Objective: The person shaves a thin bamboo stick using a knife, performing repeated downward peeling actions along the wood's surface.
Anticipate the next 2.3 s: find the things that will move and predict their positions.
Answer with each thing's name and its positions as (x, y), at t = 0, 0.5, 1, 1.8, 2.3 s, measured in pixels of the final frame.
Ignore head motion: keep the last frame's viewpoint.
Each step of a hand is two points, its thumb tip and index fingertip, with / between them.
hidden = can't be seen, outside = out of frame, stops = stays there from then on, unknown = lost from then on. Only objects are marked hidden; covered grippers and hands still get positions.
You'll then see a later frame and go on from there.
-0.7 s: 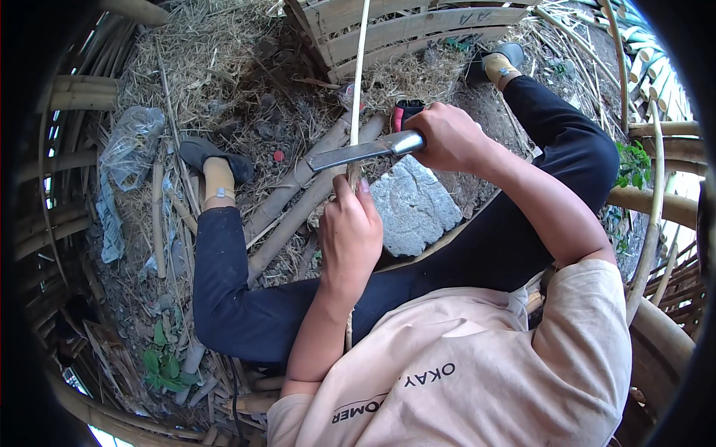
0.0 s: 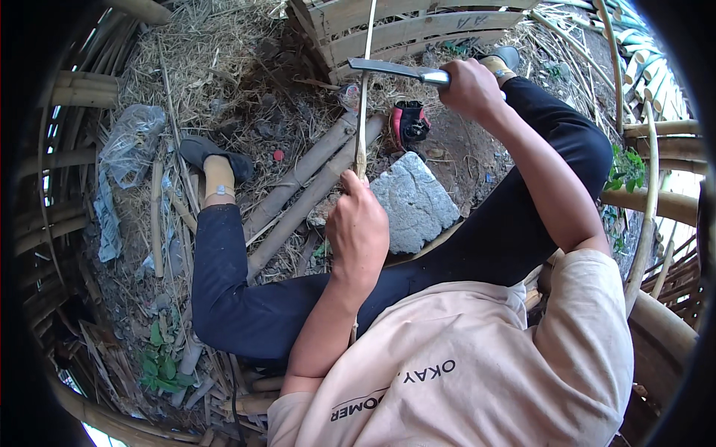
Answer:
thin bamboo stick: (361, 140) (363, 151) (362, 144) (362, 154) (367, 144)
large steel knife: (416, 74) (384, 139) (416, 72) (388, 136) (423, 78)
right hand: (442, 86)/(441, 81) (418, 142)/(414, 136) (438, 93)/(439, 86) (421, 136)/(421, 129) (440, 94)/(439, 89)

